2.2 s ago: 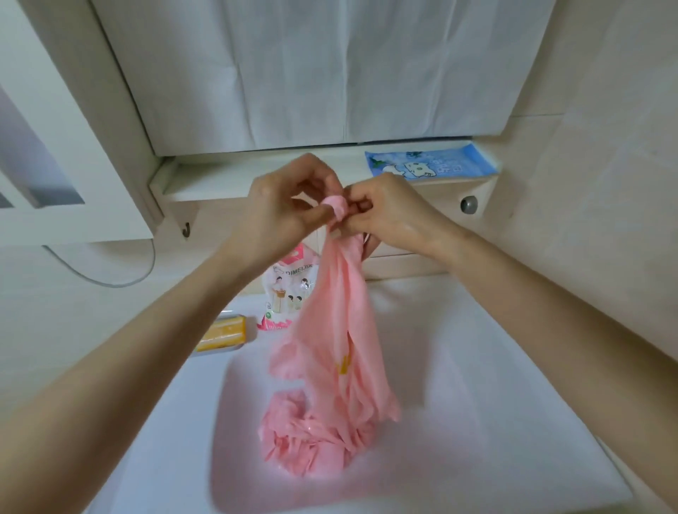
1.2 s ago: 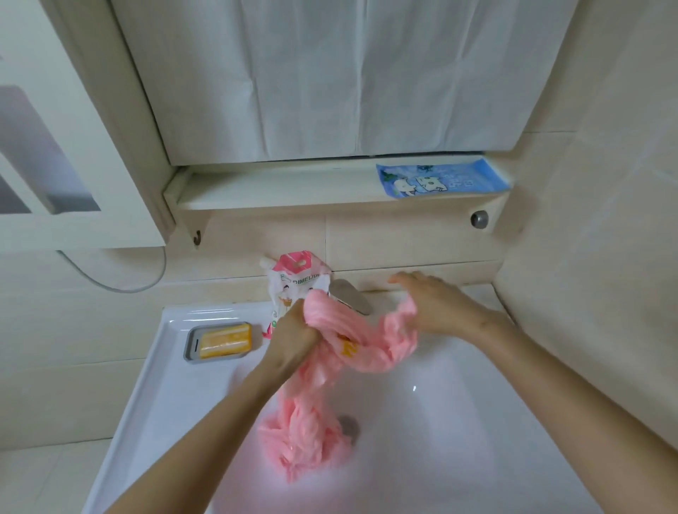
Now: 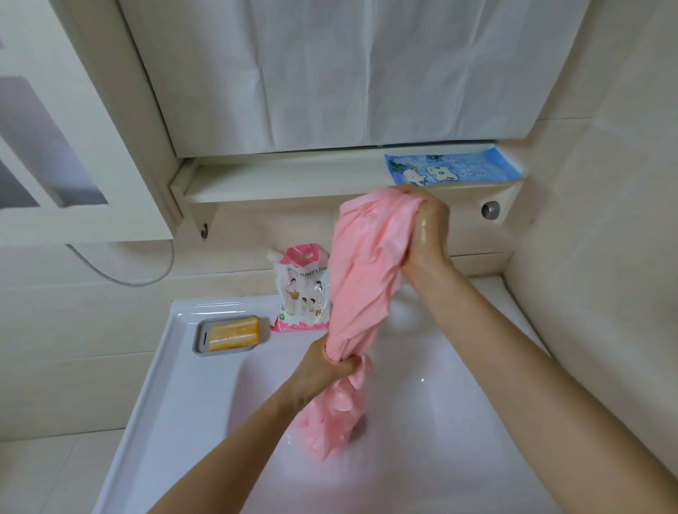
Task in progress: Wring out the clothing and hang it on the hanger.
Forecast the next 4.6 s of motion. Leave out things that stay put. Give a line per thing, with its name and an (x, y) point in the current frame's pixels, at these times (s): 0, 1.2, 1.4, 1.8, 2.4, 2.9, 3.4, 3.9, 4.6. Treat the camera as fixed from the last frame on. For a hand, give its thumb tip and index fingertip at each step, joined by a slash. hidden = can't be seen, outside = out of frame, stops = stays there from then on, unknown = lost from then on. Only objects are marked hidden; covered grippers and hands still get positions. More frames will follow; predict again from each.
pink satin robe: (355, 313) (347, 328) (339, 316) (343, 316) (363, 353) (361, 366) (345, 352) (344, 373) (346, 376)
left hand: (360, 366)/(355, 352) (358, 383)/(327, 322) (368, 401)/(360, 356) (366, 366)/(351, 338) (355, 349)/(340, 331) (364, 360)/(360, 314) (374, 368)/(362, 332) (361, 378)/(370, 347) (362, 362)/(359, 356)
right hand: (396, 207)/(382, 198) (352, 283)/(343, 256) (329, 263)/(328, 245) (342, 243)/(338, 225) (407, 379)/(432, 312) (355, 340)/(350, 302) (336, 315)/(335, 313) (356, 302)/(320, 278) (334, 313)/(339, 305)

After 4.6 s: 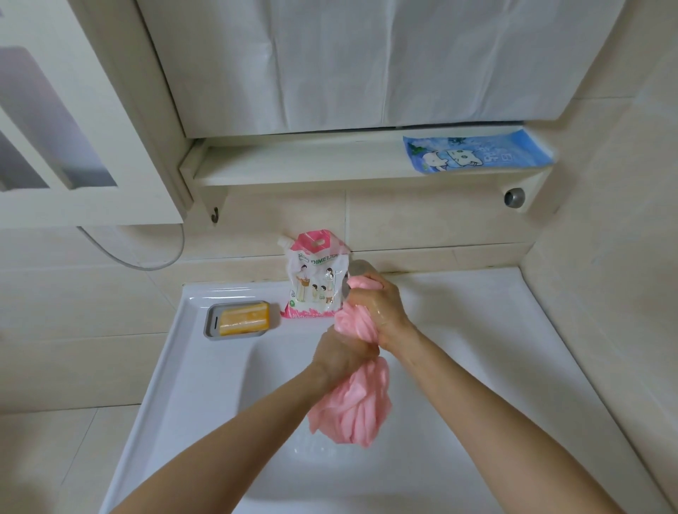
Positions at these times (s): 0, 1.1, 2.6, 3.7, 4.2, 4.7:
pink satin robe: (357, 366) (350, 345) (352, 339) (361, 318) (354, 321) (352, 311)
left hand: (374, 352)/(370, 346) (367, 340)/(367, 322) (369, 331)/(351, 312) (369, 294)/(365, 281) (366, 294)/(356, 274) (381, 305)/(343, 259)
right hand: (346, 302)/(351, 294) (342, 293)/(344, 249) (356, 268)/(347, 280) (353, 321)/(333, 319) unknown

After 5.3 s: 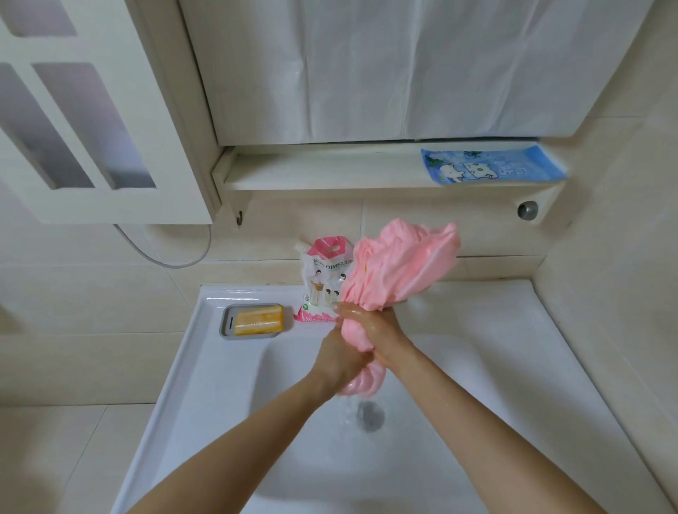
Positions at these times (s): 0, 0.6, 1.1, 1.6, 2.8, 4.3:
pink satin robe: (383, 288) (400, 286) (388, 286) (390, 281) (393, 294) (372, 292)
left hand: (372, 342)/(361, 321) (375, 342)/(363, 325) (372, 340)/(375, 343) (370, 345)/(371, 350) (386, 356)/(380, 352) (396, 301)/(373, 283)
right hand: (326, 306)/(340, 301) (350, 306)/(363, 302) (339, 299)/(344, 302) (350, 315)/(360, 314) (367, 290)/(351, 293) (348, 321)/(352, 299)

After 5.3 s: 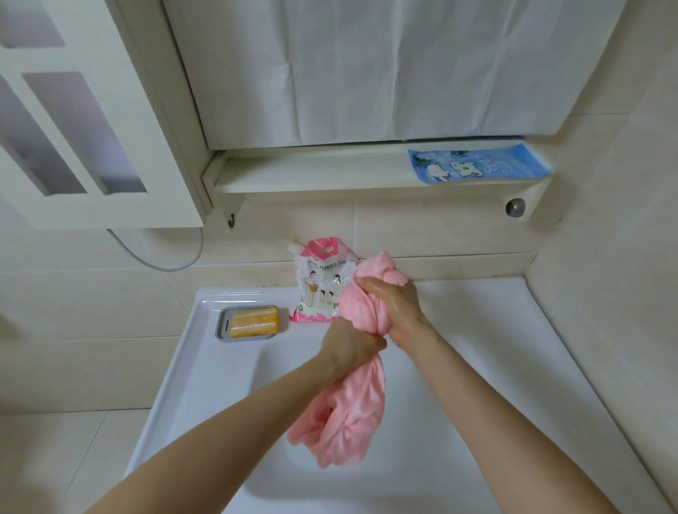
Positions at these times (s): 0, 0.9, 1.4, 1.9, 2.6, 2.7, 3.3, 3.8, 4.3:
pink satin robe: (355, 366) (323, 347) (349, 295) (322, 299) (326, 263) (335, 265) (344, 234) (335, 220) (334, 218)
left hand: (383, 345)/(374, 338) (339, 334)/(345, 311) (342, 312)/(377, 343) (348, 293)/(356, 300) (367, 300)/(366, 297) (361, 310)/(369, 310) (401, 280)/(386, 278) (394, 272)/(379, 263) (386, 261)/(377, 258)
right hand: (351, 281)/(361, 276) (339, 365)/(334, 280) (348, 320)/(346, 316) (347, 311)/(322, 329) (321, 339)/(312, 329) (312, 361)/(308, 352) (345, 347)/(346, 336) (349, 329)/(359, 324) (342, 307)/(343, 289)

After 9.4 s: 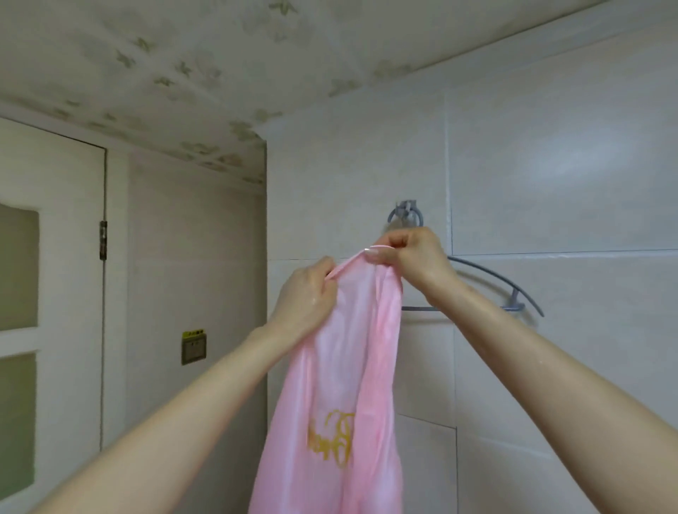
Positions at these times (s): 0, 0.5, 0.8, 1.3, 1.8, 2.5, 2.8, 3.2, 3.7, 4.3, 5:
pink satin robe: (339, 392) (416, 382) (420, 379) (392, 406) (377, 379) (400, 377) (408, 374) (421, 370) (405, 352) (391, 357) (406, 356)
gray plastic hanger: (424, 284) (424, 284) (424, 284) (424, 284) (390, 278) (410, 277) (414, 278) (412, 278) (394, 279) (388, 281) (388, 281)
left hand: (330, 283)/(333, 286) (344, 337)/(333, 339) (324, 301)/(324, 315) (330, 339)/(316, 356) (321, 297)/(321, 305) (364, 288)/(364, 292) (353, 285)/(352, 289) (354, 284)/(351, 285) (332, 271)/(337, 270) (351, 270)/(348, 275) (343, 282)/(345, 276)
right hand: (363, 254)/(373, 261) (439, 227)/(446, 235) (456, 253)/(460, 261) (434, 313)/(431, 321) (441, 296)/(424, 308) (448, 298)/(439, 304) (470, 352)/(475, 345) (502, 315)/(516, 326) (506, 274)/(501, 278) (421, 312)/(426, 306) (482, 281)/(475, 271)

